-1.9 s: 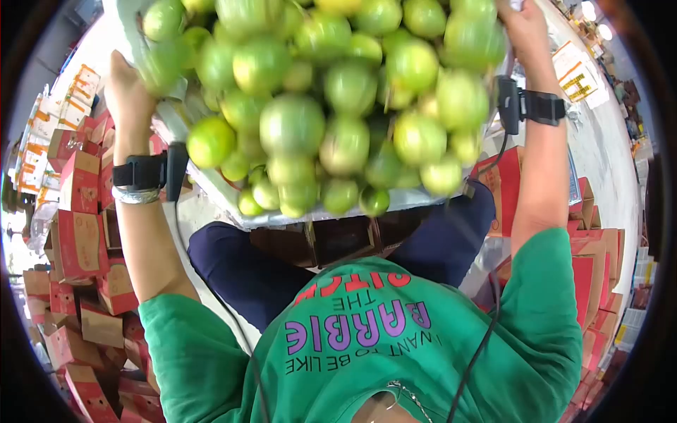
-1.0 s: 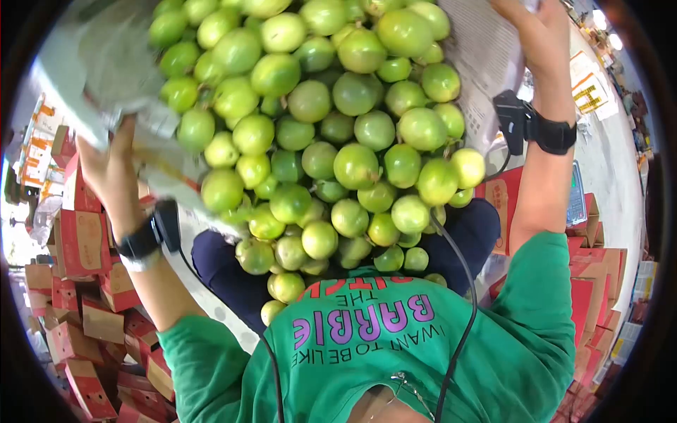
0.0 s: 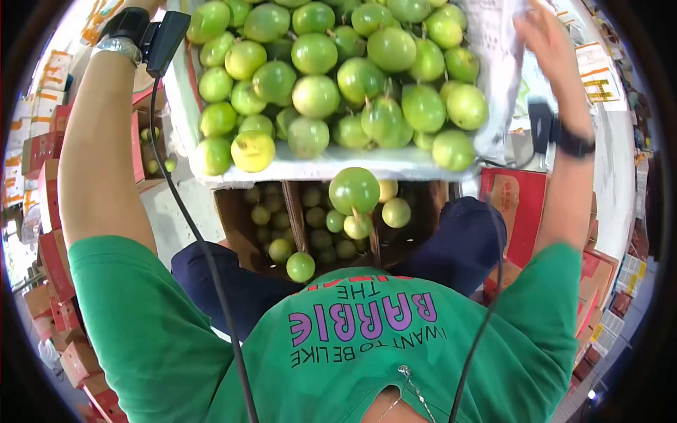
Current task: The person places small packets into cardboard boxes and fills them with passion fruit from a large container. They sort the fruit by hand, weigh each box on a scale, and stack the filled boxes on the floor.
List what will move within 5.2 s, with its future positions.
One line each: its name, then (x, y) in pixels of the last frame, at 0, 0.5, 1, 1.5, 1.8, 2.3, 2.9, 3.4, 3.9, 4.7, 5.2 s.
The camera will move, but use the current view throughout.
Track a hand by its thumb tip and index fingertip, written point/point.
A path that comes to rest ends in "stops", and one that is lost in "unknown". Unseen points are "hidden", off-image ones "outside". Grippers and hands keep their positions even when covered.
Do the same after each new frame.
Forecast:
white foam box of passion fruit: (338, 74) outside stops
pair of green passion fruits: hidden hidden hidden hidden (371, 234) (567, 248) hidden hidden hidden hidden hidden
handful of green passion fruits: hidden hidden hidden hidden hidden hidden hidden hidden (354, 20) outside (578, 248)
left hand: outside (314, 271)/(313, 236) (352, 242)/(357, 202) (354, 238)/(368, 214) (374, 241)/(378, 207) (566, 265)/(584, 224) (340, 53)/outside (331, 53)/outside (342, 57)/outside outside (601, 229)/(602, 199)
right hand: (521, 32)/(522, 3) (419, 337)/(415, 314) (441, 252)/(459, 216) (455, 244)/(458, 228) (563, 256)/(569, 242) (594, 281)/(598, 271) (457, 103)/(462, 52) (356, 31)/outside (380, 23)/outside outside (593, 237)/(594, 222)

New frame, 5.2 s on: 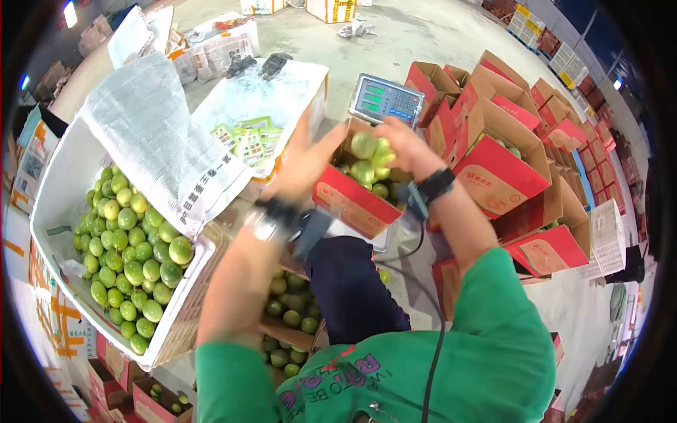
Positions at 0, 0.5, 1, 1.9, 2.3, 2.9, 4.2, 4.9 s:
red cardboard box: (363, 185) (363, 185) (363, 185) (363, 185) (363, 185) (363, 185) (392, 187) (585, 333)
handful of green passion fruits: hidden hidden hidden (143, 290) (204, 150) hidden hidden hidden
dark green passion fruit: hidden hidden hidden hidden hidden (204, 317) hidden (184, 315)
left hand: (328, 134)/(312, 115) (156, 305)/(134, 291) (166, 299)/(152, 288) (132, 282)/(144, 279) (173, 153)/(194, 137) (189, 313)/(194, 293) (188, 337)/(202, 323) (172, 289)/(182, 273)
right hand: (359, 133)/(354, 121) (161, 286)/(145, 265) (156, 272)/(151, 261) (148, 278)/(144, 261) (231, 132)/(235, 93) (372, 262)/(368, 255) (403, 186)/(408, 181) (617, 317)/(619, 319)

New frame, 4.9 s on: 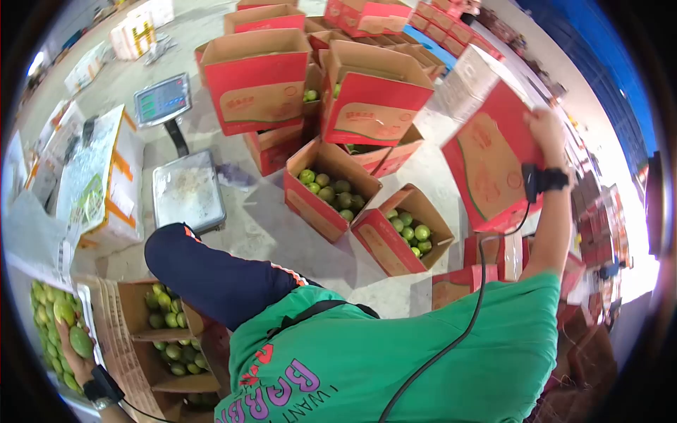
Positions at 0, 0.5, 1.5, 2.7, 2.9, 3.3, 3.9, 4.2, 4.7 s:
red cardboard box: (495, 159) (431, 202) hidden hidden hidden hidden hidden hidden hidden
red cardboard box: (157, 310) (157, 310) (144, 221) (165, 178) stops
dark green passion fruit: (80, 342) (139, 390) hidden hidden hidden hidden hidden hidden hidden
pair of light green passion fruits: hidden hidden hidden (54, 320) (56, 180) hidden hidden hidden hidden
pair of green passion fruits: hidden hidden hidden (101, 393) (101, 390) (58, 319) hidden hidden hidden
left hand: (61, 321)/(66, 311) (115, 378)/(119, 372) (134, 280)/(108, 262) (111, 396)/(96, 392) (111, 394)/(102, 393) (57, 320)/(59, 308) (96, 375)/(83, 377) (98, 379)/(90, 380) (80, 373)/(75, 371)
right hand: (524, 115)/(532, 117) (423, 168)/(424, 166) (158, 189)/(158, 192) (58, 328)/(57, 312) (51, 200)/(56, 182) (81, 233)/(74, 193) (76, 328)/(61, 320) (92, 359)/(84, 343) (58, 335)/(53, 319)

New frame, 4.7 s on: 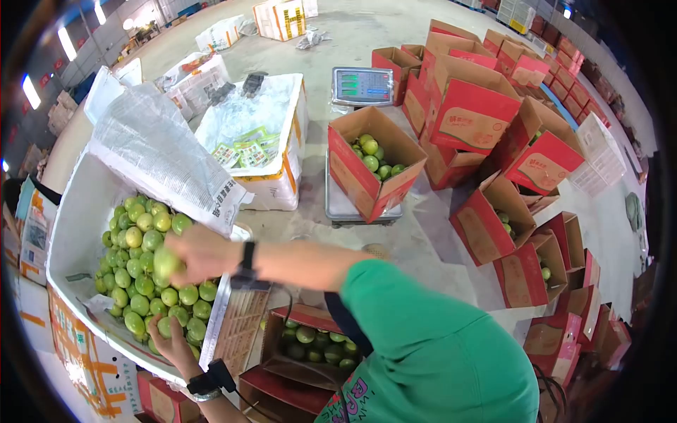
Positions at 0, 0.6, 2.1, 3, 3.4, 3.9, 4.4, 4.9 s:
red cardboard box: (374, 162) (374, 162) (537, 267) hidden hidden hidden hidden hidden
red cardboard box: (312, 344) (312, 344) (312, 344) (351, 232) (375, 169) stops
red cardboard box: (286, 393) (286, 393) (281, 395) (291, 385) (299, 374) (329, 302) (325, 308) (325, 308)
yellow-green passion fruit: hidden hidden hidden hidden hidden hidden (364, 153) (321, 228)
left hand: (173, 321)/(162, 316) (178, 325)/(165, 327) (271, 355)/(266, 352) (314, 336)/(291, 318) (309, 357)/(298, 357) (353, 331)/(348, 313) (209, 309)/(186, 294) (296, 307)/(283, 283)
right hand: (182, 274)/(182, 251) (337, 189)/(346, 164) (519, 275)/(519, 272) (376, 199)/(378, 202) (418, 154)/(420, 166) (425, 181)/(417, 161) (365, 175)/(356, 166) (337, 215)/(323, 200)

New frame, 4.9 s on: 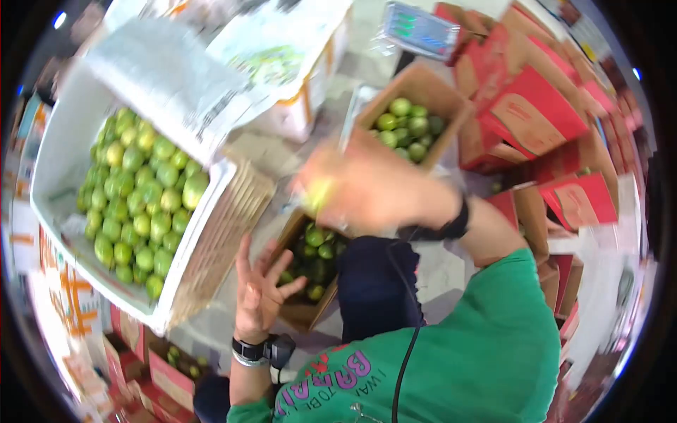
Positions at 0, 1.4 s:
red cardboard box: (413, 122) (470, 302)
left hand: (264, 283)/(258, 241) (248, 286)/(241, 274)
right hand: (345, 182)/(332, 156) (484, 288)/(491, 287)

